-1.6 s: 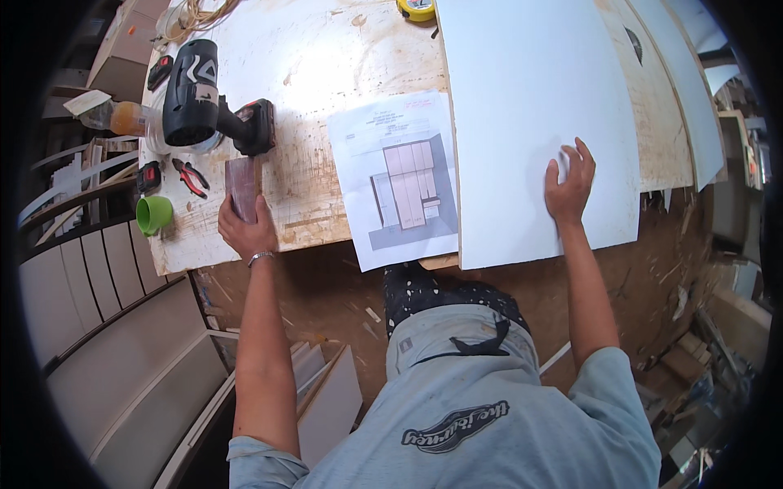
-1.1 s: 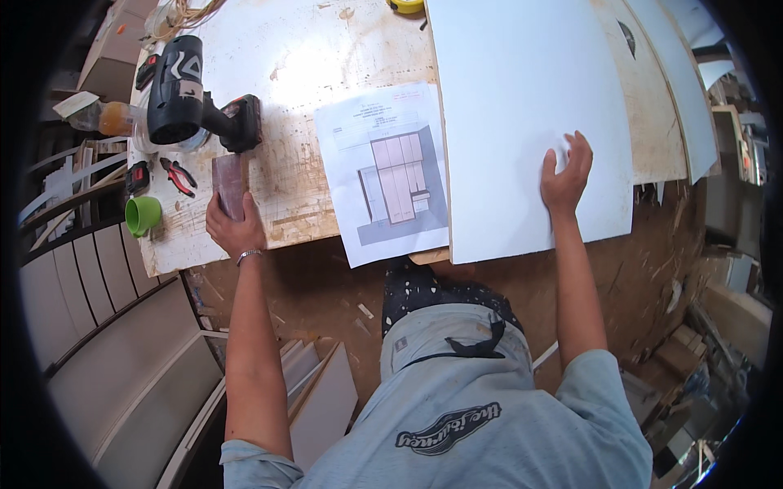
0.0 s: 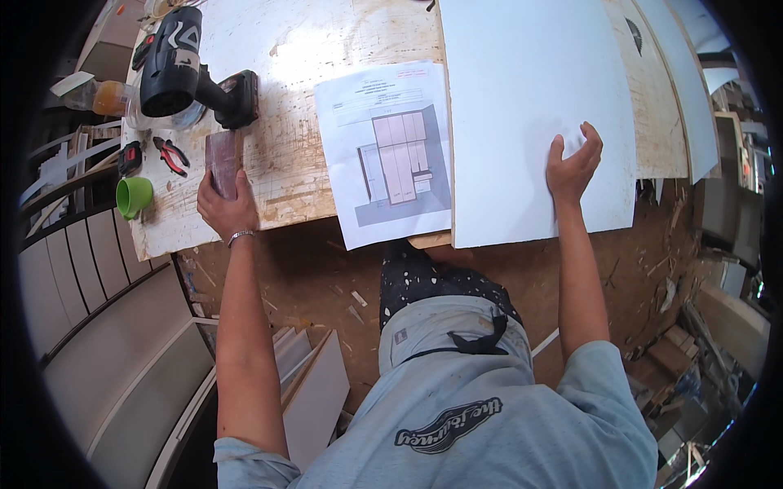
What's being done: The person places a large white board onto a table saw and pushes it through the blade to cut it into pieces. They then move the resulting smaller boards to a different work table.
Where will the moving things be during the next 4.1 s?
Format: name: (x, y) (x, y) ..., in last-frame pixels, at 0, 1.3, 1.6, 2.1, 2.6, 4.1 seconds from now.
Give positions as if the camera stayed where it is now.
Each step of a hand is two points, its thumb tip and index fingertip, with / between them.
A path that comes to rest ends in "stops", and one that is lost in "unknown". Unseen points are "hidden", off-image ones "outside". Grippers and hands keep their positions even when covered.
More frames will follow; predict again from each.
right hand: (560, 135)/(571, 128) (558, 137)/(575, 125) (558, 137)/(575, 125) (563, 138)/(578, 124) (541, 134)/(550, 121) (468, 80)/(465, 67)

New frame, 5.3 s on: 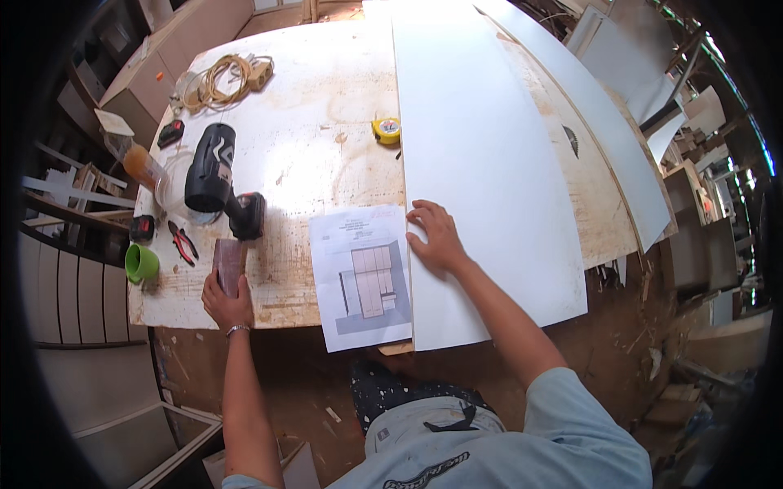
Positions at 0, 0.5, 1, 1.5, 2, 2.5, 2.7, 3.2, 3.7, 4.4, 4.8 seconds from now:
large white board: (475, 141) (475, 141) (475, 141) (475, 141) (489, 141) (484, 147) (501, 155) (538, 266) (566, 335) outside outside
left hand: (241, 278)/(213, 269) (239, 280)/(212, 270) (239, 281)/(214, 272) (217, 298)/(214, 298) (413, 281)/(394, 251) (403, 271)/(370, 275) (415, 290)/(373, 297) (453, 433)/(423, 434) outside unknown
right hand: (412, 235)/(413, 217) (404, 230)/(408, 216) (418, 219)/(415, 210) (477, 241)/(475, 230) (561, 274)/(575, 271) (568, 264)/(563, 271) (584, 274)/(577, 282) (590, 369)/(581, 372) (566, 411)/(556, 413) (565, 488)/(561, 485) unknown

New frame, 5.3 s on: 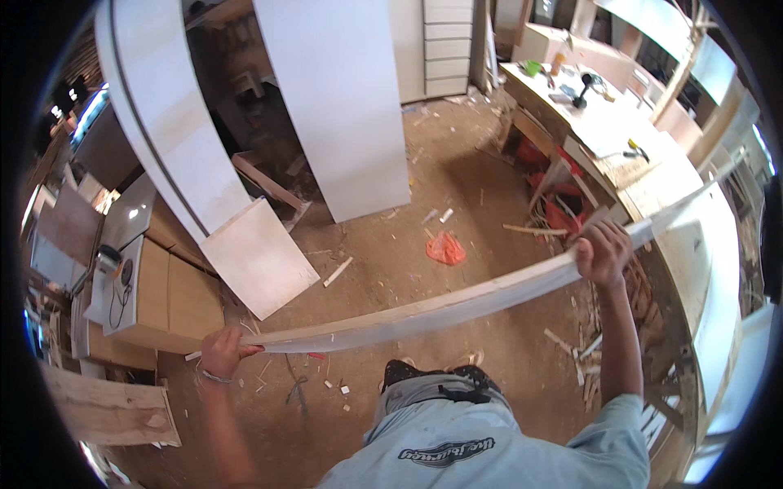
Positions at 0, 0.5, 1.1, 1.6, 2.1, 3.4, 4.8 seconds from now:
large white board: (471, 306) (503, 294) (550, 275) (614, 226) (614, 259) (424, 47) (328, 2)
left hand: (260, 350)/(234, 338) (294, 342)/(284, 330) (450, 283)/(447, 261) (594, 238)/(583, 226) (632, 224)/(628, 216) outside/(320, 17) (260, 49)/(259, 58)
right hand: (577, 236)/(589, 239) (526, 284)/(528, 263) (477, 297)/(481, 291) (551, 299)/(546, 294) (646, 255)/(638, 247) outside outside

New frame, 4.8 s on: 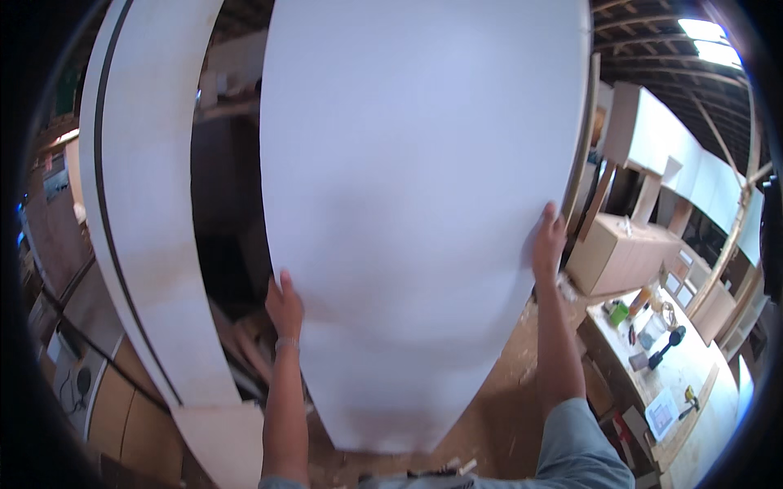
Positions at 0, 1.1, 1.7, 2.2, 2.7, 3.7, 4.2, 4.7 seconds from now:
large white board: (416, 183) (417, 149) hidden hidden hidden hidden hidden hidden
left hand: (284, 271)/(283, 274) (300, 271)/(284, 267) outside outside unknown
right hand: (552, 203)/(543, 215) (505, 260)/(516, 262) unknown

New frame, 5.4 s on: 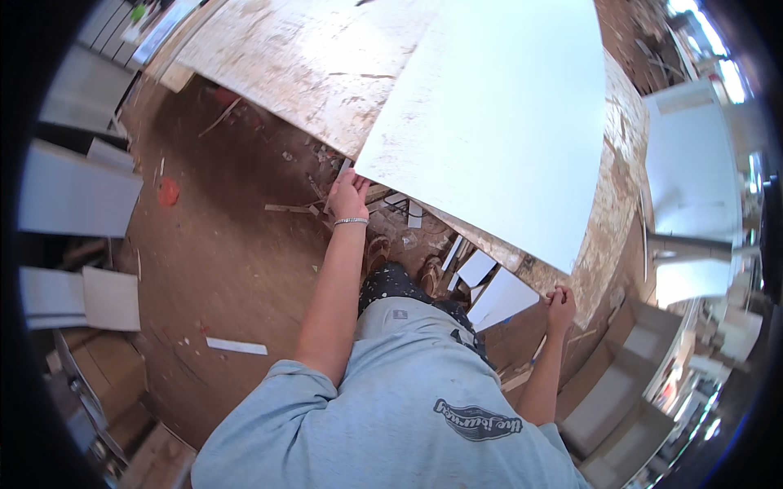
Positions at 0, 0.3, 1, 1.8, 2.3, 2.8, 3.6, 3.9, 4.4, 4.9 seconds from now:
large white board: (508, 92) (514, 86) (506, 83) (529, 55) (526, 49) (543, 51) (537, 78) (546, 84) (544, 129) (472, 207)
left hand: (350, 170)/(351, 168) (351, 167)/(354, 165) (352, 171)/(351, 171) (348, 168)/(351, 169) (348, 173)/(347, 171) (347, 172)/(343, 172) (362, 138)/(331, 138) (352, 125)/(327, 132) (347, 176)/(320, 180) (292, 319)/(283, 314)
right hand: (559, 289)/(556, 287) (562, 265)/(562, 268) (559, 260)/(561, 269) (552, 262)/(553, 264) (550, 265)/(551, 269) (548, 265)/(551, 268) (560, 250)/(564, 257) (575, 235)/(563, 244) (575, 280)/(562, 285) (494, 375)/(486, 370)

